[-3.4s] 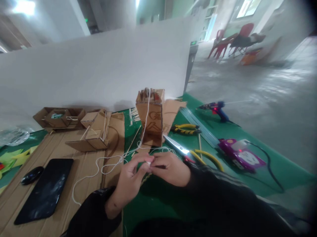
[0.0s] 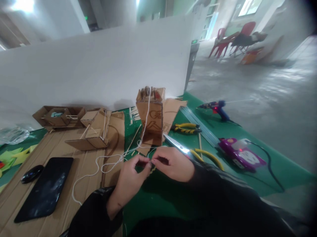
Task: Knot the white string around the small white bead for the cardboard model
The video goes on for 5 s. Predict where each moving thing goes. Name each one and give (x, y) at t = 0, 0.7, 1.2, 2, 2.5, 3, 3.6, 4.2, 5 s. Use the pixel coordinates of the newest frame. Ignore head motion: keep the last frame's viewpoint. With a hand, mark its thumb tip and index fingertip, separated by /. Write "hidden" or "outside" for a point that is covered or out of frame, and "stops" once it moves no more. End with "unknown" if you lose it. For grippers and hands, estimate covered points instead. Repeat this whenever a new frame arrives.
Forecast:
white string: (151, 163) (152, 165) (152, 165) (152, 166) (151, 165) (151, 166) (155, 169) (154, 169) (153, 168)
small white bead: (150, 165) (146, 156) (147, 157) (143, 155) (144, 156) (143, 155) (153, 166) (150, 166) (149, 160)
left hand: (151, 164)/(150, 162) (146, 157)/(146, 155) (146, 156)/(147, 157) (144, 154)/(144, 154) (145, 157)/(144, 155) (143, 156)/(143, 152) (153, 166)/(153, 164) (152, 164)/(150, 165) (148, 163)/(149, 161)
right hand: (154, 160)/(154, 164) (153, 159)/(153, 165) (155, 158)/(153, 164) (158, 155)/(157, 161) (157, 158)/(155, 163) (155, 162)/(153, 167) (154, 158)/(153, 162) (152, 159)/(152, 165) (149, 161)/(152, 163)

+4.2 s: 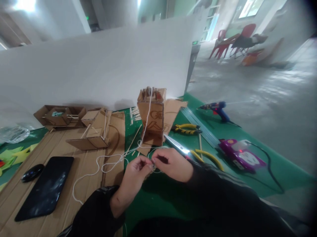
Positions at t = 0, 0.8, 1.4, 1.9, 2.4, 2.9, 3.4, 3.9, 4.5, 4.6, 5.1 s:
white string: (155, 169) (153, 168) (151, 167) (152, 168) (153, 167) (154, 169) (155, 169) (156, 167) (150, 164) (150, 166) (150, 167)
small white bead: (151, 166) (150, 160) (146, 163) (148, 164) (150, 164) (152, 165) (152, 163) (153, 164) (145, 156) stops
left hand: (153, 164)/(151, 165) (149, 163)/(150, 161) (147, 164)/(145, 163) (148, 165)/(146, 165) (150, 163)/(148, 165) (152, 164)/(146, 167) (151, 162)/(152, 160) (153, 163)/(154, 163) (146, 155)/(144, 157) (144, 153)/(142, 155) (144, 155)/(143, 146)
right hand: (153, 159)/(153, 165) (150, 161)/(152, 163) (149, 156)/(150, 160) (146, 156)/(149, 160) (147, 154)/(150, 159) (146, 156)/(149, 162) (145, 155)/(150, 161) (146, 153)/(150, 159) (146, 153)/(148, 159) (145, 157)/(147, 165) (146, 157)/(148, 165)

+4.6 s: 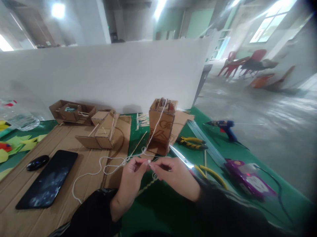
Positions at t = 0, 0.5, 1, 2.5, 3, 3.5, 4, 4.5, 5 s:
white string: (154, 175) (154, 176) (158, 175) (152, 171) (156, 175) (158, 173) (158, 172) (155, 168) (150, 168)
small white bead: (149, 161) (151, 163) (154, 169) (151, 165) (153, 168) (153, 167) (155, 168) (150, 163) (150, 163)
left hand: (149, 160)/(147, 162) (150, 162)/(148, 153) (154, 167)/(155, 166) (151, 164)/(150, 161) (153, 166)/(154, 165) (154, 167)/(155, 162) (157, 168)/(153, 166) (149, 163)/(149, 159) (148, 163)/(148, 160)
right hand: (151, 165)/(151, 173) (151, 165)/(152, 173) (155, 161)/(154, 168) (148, 168)/(150, 177) (155, 163)/(155, 169) (156, 160)/(156, 167) (155, 160)/(156, 167) (157, 164)/(157, 168) (150, 174)/(151, 179)

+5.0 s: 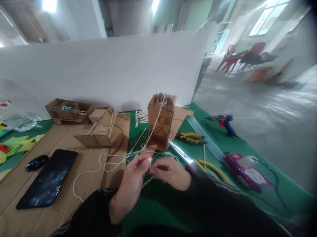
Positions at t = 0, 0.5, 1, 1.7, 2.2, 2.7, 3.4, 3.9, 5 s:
white string: (150, 165) (159, 170) (159, 171) (152, 163) (154, 170) (160, 170) (160, 169) (152, 164) (159, 171)
small white bead: (150, 159) (154, 163) (156, 169) (150, 159) (153, 164) (157, 169) (154, 164) (149, 158) (155, 167)
left hand: (148, 159)/(148, 157) (154, 164)/(154, 162) (157, 167)/(156, 166) (149, 159)/(149, 156) (153, 163)/(154, 162) (157, 168)/(158, 167) (157, 164)/(154, 160) (149, 159)/(149, 156) (156, 165)/(156, 164)
right hand: (150, 170)/(151, 175) (155, 159)/(156, 165) (156, 160)/(156, 166) (153, 163)/(155, 170) (151, 166)/(156, 173) (156, 161)/(158, 166) (156, 160)/(159, 165) (153, 165)/(153, 171) (155, 157)/(155, 162)

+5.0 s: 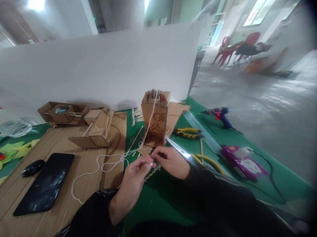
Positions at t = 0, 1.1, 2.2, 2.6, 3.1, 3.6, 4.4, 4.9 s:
white string: (156, 168) (148, 162) (155, 163) (152, 166) (148, 163) (156, 171) (155, 169) (149, 165)
small white bead: (151, 165) (148, 158) (151, 162) (148, 159) (147, 159) (150, 163) (147, 158) (149, 159)
left hand: (152, 163)/(152, 162) (147, 158)/(145, 155) (153, 162)/(152, 162) (147, 159)/(147, 154) (146, 159)/(146, 157) (151, 161)/(149, 160) (147, 158)/(145, 157) (148, 160)/(146, 159)
right hand: (152, 154)/(152, 160) (146, 163)/(148, 169) (152, 154)/(154, 159) (150, 159)/(152, 165) (148, 163)/(151, 170) (147, 161)/(151, 165) (149, 160)/(150, 165) (147, 164)/(150, 173)

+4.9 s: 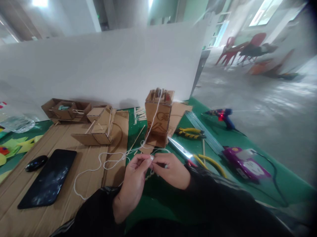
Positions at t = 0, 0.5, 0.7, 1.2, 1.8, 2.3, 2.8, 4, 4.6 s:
white string: (152, 163) (158, 168) (158, 167) (159, 165) (162, 167) (161, 167) (155, 165) stops
small white bead: (152, 158) (152, 160) (154, 162) (153, 159) (158, 166) (155, 163) stops
left hand: (151, 159)/(149, 158) (151, 161)/(149, 161) (153, 162)/(150, 163) (154, 160)/(152, 154) (158, 166)/(158, 158) (156, 164)/(158, 156) (153, 164)/(156, 160) (146, 163)/(151, 167) (147, 164)/(150, 167)
right hand: (150, 163)/(152, 172) (153, 157)/(152, 161) (154, 154)/(155, 159) (156, 155)/(156, 160) (158, 155)/(157, 159) (157, 154)/(156, 159) (155, 163)/(156, 161) (154, 160)/(155, 161) (155, 164)/(154, 166)

